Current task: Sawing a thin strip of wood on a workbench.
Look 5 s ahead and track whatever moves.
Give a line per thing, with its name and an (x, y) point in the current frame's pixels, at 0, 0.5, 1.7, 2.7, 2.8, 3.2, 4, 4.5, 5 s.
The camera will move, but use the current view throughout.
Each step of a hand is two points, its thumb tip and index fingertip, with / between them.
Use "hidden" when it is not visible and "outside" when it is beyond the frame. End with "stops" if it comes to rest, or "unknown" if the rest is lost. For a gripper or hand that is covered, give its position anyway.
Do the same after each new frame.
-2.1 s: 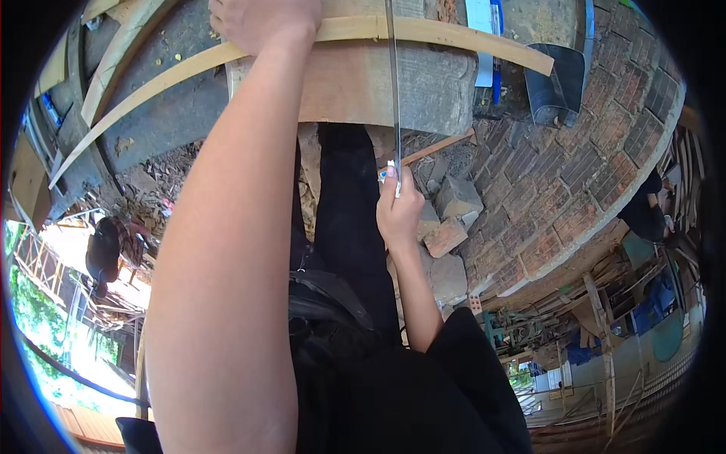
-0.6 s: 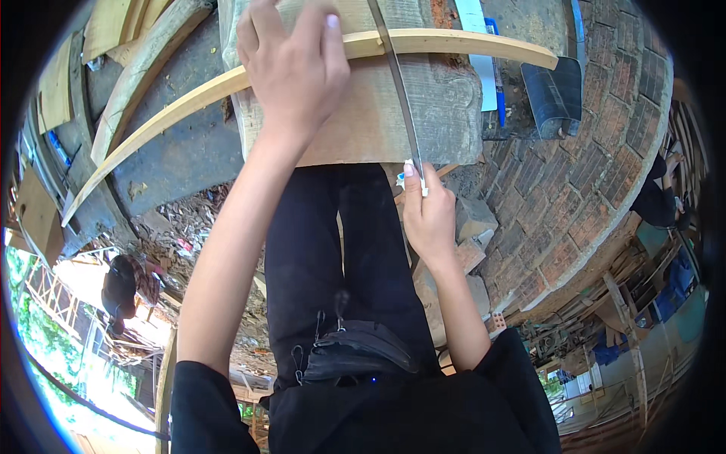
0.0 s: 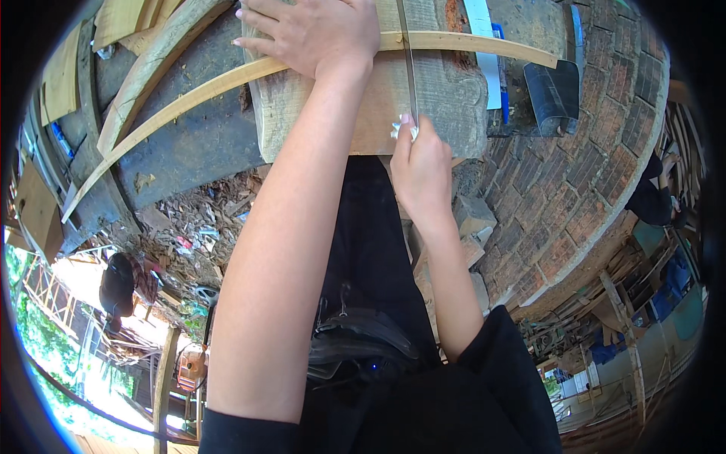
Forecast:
hacksaw blade with cloth-wrapped grip: (410, 66) (410, 86) (412, 40) (408, 72) (409, 88) (416, 108) (400, 89) (408, 123) (420, 137)
long thin pale wooden strip: (259, 68) (255, 72) (263, 35) (252, 48) (256, 48) (273, 68) (263, 89) stops
left hand: outside outside outside outside outside (368, 52)/(366, 29) (332, 1)/outside stops
right hand: (403, 137)/(407, 148) (406, 156)/(405, 167) (408, 105)/(409, 115) (413, 140)/(417, 150) (418, 167)/(420, 174) (422, 195)/(421, 191) (396, 151)/(403, 150) (405, 203)/(410, 201) (417, 213)/(420, 214)

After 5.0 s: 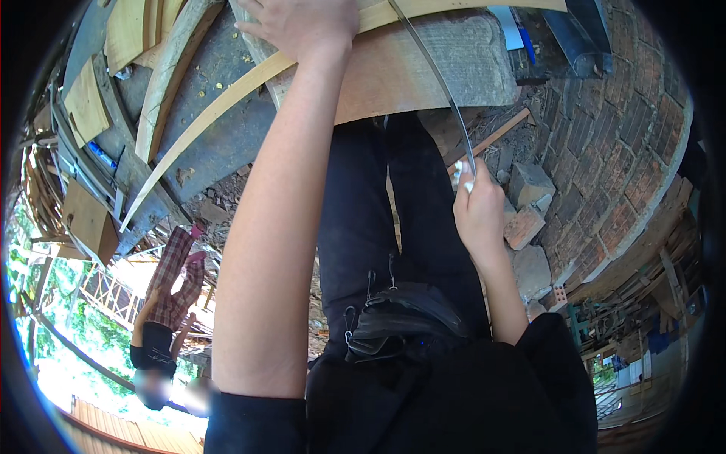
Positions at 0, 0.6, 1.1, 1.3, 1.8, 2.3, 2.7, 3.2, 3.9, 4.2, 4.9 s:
hacksaw blade with cloth-wrapped grip: (447, 91) (442, 100) (413, 103) (398, 99) (390, 56) (395, 49) (396, 37) (422, 106) (390, 112) (472, 138) (392, 66)
long thin pale wooden strip: (272, 66) (266, 67) (255, 71) (249, 72) (252, 74) (255, 76) (272, 65) (273, 64) (275, 61) (269, 68) (251, 78)
left hand: outside outside outside outside outside outside outside outside outside (353, 2)/outside (329, 11)/outside
right hand: (456, 173)/(460, 174) (457, 188)/(462, 188) (443, 186)/(452, 181) (430, 177)/(438, 170) (425, 138)/(434, 137) (432, 122)/(439, 126) (408, 79)/(421, 80) (421, 190)/(426, 187) (385, 186)/(391, 184) (412, 181)/(406, 178) (393, 120)/(399, 137)

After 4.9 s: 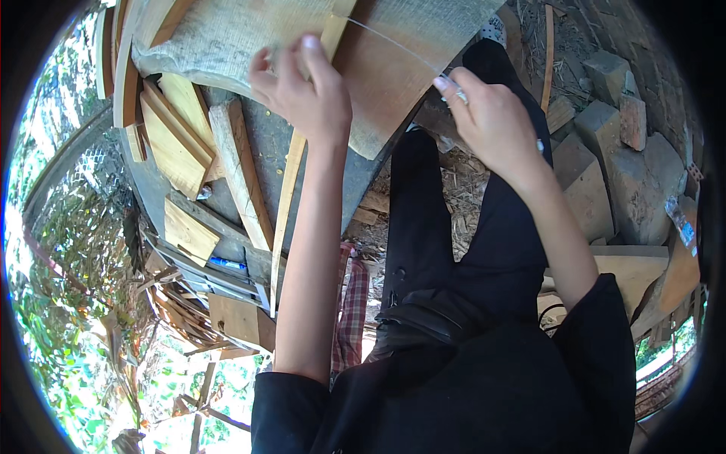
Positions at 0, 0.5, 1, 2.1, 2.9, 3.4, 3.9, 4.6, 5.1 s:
hacksaw blade with cloth-wrapped grip: (397, 45) (385, 30) (356, 24) (384, 52) (338, 24) (350, 22) (359, 28) (367, 36) (375, 35)
left hand: (309, 46)/(297, 41) (285, 43)/(242, 54) (288, 42)/(242, 54) (279, 52)/(236, 62) (282, 45)/(245, 59) (282, 44)/(246, 55) unknown
right hand: (437, 86)/(459, 99) (432, 56)/(450, 63) (438, 69)/(446, 67) (474, 103)/(480, 101) (431, 75)/(437, 76) (440, 76)/(447, 74) (443, 77)/(447, 72) (456, 89)/(466, 89) (459, 86)/(463, 80)

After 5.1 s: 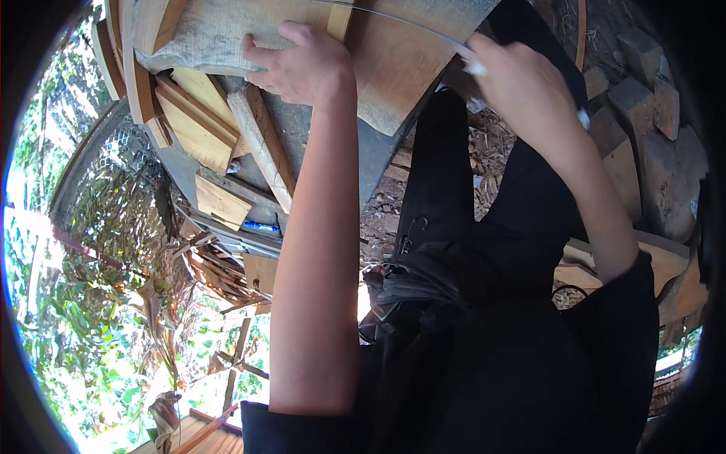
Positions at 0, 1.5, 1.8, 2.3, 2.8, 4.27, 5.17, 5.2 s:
hacksaw blade with cloth-wrapped grip: (386, 15) (391, 10) (408, 14) (392, 13) (401, 5) outside (473, 24) (456, 16)
left hand: (281, 34)/(246, 50) (289, 29)/(252, 45) (292, 32)/(252, 46) (286, 31)/(249, 47) (292, 27)/(251, 44) (308, 20)/(257, 29) (299, 28)/(247, 39) (299, 28)/(247, 39)
right hand: (478, 68)/(482, 61) (452, 54)/(454, 46) (496, 78)/(501, 72) (479, 74)/(485, 68) (467, 61)/(480, 58) (471, 46)/(489, 60) (526, 102)/(538, 111) (511, 86)/(523, 94)

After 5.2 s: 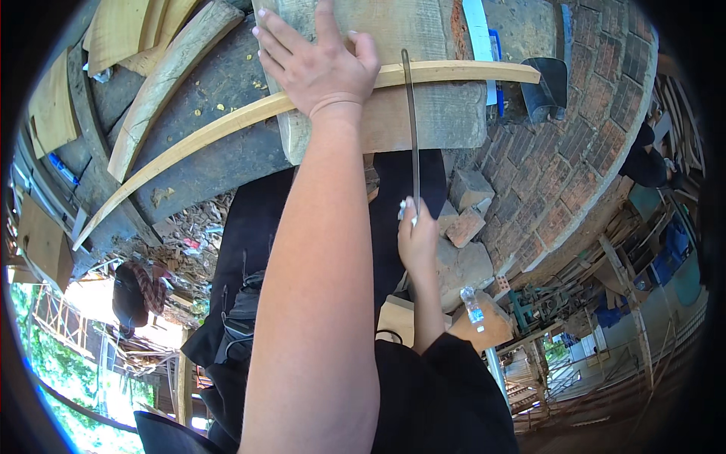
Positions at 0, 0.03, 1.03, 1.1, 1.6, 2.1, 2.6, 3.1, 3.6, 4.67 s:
hacksaw blade with cloth-wrapped grip: (414, 136) (412, 125) (427, 137) (432, 131) (404, 80) (384, 61) (381, 72) (383, 95) (387, 88) (466, 242)
long thin pale wooden strip: (278, 103) (280, 103) (317, 126) (322, 128) (331, 131) (327, 123) (324, 98) (308, 79) (323, 105) (315, 101)
left hand: (350, 35)/outside (350, 35)/outside (350, 27)/outside (352, 23)/outside (355, 21)/outside (336, 23)/outside (330, 12)/outside outside (332, 12)/outside (327, 22)/outside
right hand: (408, 202)/(405, 208) (407, 188)/(405, 194) (425, 202)/(417, 210) (436, 194)/(428, 202) (405, 131)/(405, 132) (388, 136)/(391, 134) (387, 144)/(392, 141) (396, 179)/(399, 174) (395, 164)/(399, 159) (441, 281)/(437, 280)

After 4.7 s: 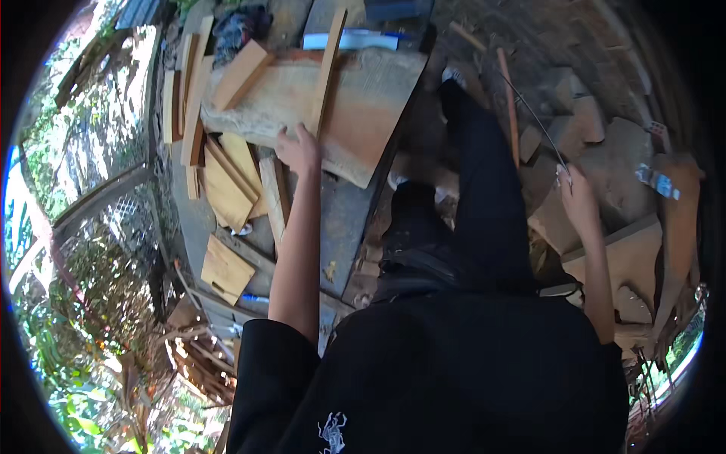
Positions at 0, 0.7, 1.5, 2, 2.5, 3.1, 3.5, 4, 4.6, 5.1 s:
hacksaw blade with cloth-wrapped grip: (535, 119) hidden hidden hidden hidden hidden hidden hidden (489, 113) (363, 113)
long thin pale wooden strip: (311, 153) (313, 181) (313, 181) (313, 181) (313, 181) (313, 181) (313, 181) (313, 181) (313, 181) (319, 177)
left hand: (305, 122)/(282, 126) (335, 210)/(316, 201) (348, 220)/(334, 211) (343, 226)/(331, 215) (349, 230)/(339, 217) (342, 223)/(326, 216) (343, 214)/(324, 213) (357, 216)/(337, 216) (302, 121)/(281, 133) (302, 125)/(275, 137)
right hand: (556, 170)/(558, 174) (605, 63)/(609, 69) (530, 48)/(534, 52) (500, 66)/(503, 69) (484, 90)/(487, 93) (477, 117)/(477, 121) (470, 129)/(470, 133) (498, 171)/(497, 175) (513, 135)/(519, 132) (388, 123)/(407, 129)

